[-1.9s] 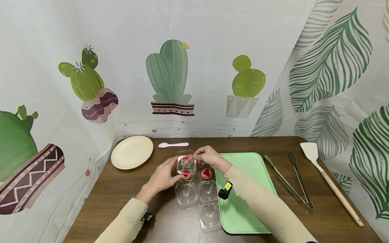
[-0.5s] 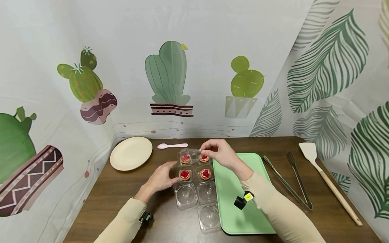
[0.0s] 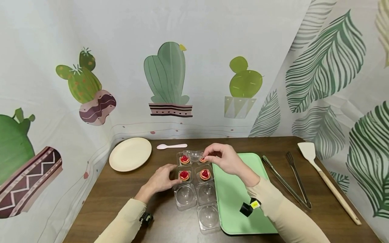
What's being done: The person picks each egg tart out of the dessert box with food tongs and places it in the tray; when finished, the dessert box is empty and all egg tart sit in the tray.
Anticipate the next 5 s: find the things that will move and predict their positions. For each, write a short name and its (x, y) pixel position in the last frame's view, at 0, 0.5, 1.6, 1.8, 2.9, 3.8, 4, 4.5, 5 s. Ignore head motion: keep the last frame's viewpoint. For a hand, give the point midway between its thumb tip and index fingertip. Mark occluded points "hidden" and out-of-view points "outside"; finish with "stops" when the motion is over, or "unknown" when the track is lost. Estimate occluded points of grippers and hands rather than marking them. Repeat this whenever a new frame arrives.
clear plastic dome lid: (196, 158) (200, 160) (199, 169) (198, 171) (198, 171) (195, 183) (191, 194) (188, 209) (187, 216)
left hand: (180, 174) (180, 175) (190, 167) (195, 170) (195, 172) (192, 183) (188, 194) (184, 210) (184, 216)
right hand: (204, 159) (210, 167) (211, 179) (210, 181) (208, 168) (199, 184) (195, 195) (194, 210) (193, 216)

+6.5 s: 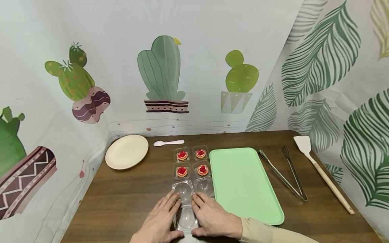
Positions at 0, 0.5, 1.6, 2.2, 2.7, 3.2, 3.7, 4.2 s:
left hand: (183, 218) (183, 219) (186, 193) (191, 176) (196, 170) stops
right hand: (192, 217) (192, 218) (220, 172) (246, 160) (270, 159) (288, 166) (289, 171) (288, 174)

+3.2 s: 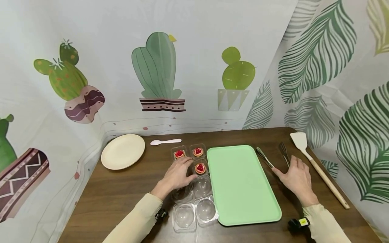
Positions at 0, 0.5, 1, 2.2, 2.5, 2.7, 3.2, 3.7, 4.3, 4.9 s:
green food tongs: (282, 169) (283, 169) (283, 168) (263, 154) (254, 154) (247, 155) (233, 159) (224, 163) (220, 163) (219, 163)
right hand: (285, 163) (286, 168) (285, 171) (267, 156) (256, 156) (249, 157) (234, 161) (227, 163) (223, 164) (221, 165)

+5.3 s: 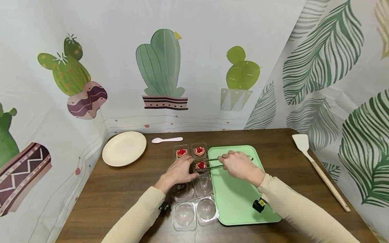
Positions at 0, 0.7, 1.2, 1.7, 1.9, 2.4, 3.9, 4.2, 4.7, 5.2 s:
green food tongs: (221, 162) (225, 161) (227, 157) (232, 153) (234, 152) (238, 153) (238, 154) (239, 155) (239, 153) (237, 152)
egg tart with red topping: (201, 166) (203, 163) (205, 158) (209, 153) (211, 153) (216, 153) stops
right hand: (223, 165) (225, 162) (228, 157) (232, 155) (234, 154) (238, 156) (238, 157) (238, 157) (239, 156) (237, 153)

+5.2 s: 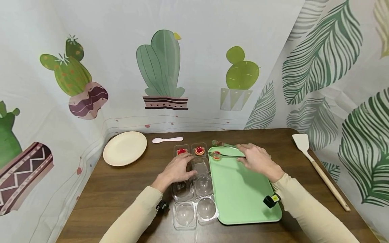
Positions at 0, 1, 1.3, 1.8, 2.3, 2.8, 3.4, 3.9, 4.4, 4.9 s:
green food tongs: (237, 151) (226, 151) (220, 152) (211, 157) (205, 160) (202, 162) (200, 163) stops
left hand: (196, 165) (183, 163) (180, 165) unknown
right hand: (237, 153) (227, 152) (221, 154) (213, 158) (207, 161) (203, 163) (202, 164) (202, 167) stops

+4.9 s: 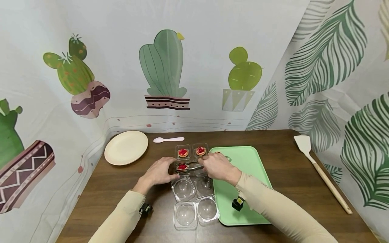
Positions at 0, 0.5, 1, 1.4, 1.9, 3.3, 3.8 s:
green food tongs: (200, 164) (203, 162) (210, 158) (218, 154) (227, 151) (251, 157) (252, 157)
egg tart with red topping: (182, 167) (184, 165) (190, 159) (197, 153) (206, 147) (229, 149) (231, 151)
right hand: (203, 168) (205, 165) (212, 159) (218, 155) (228, 152) (251, 158) (252, 159)

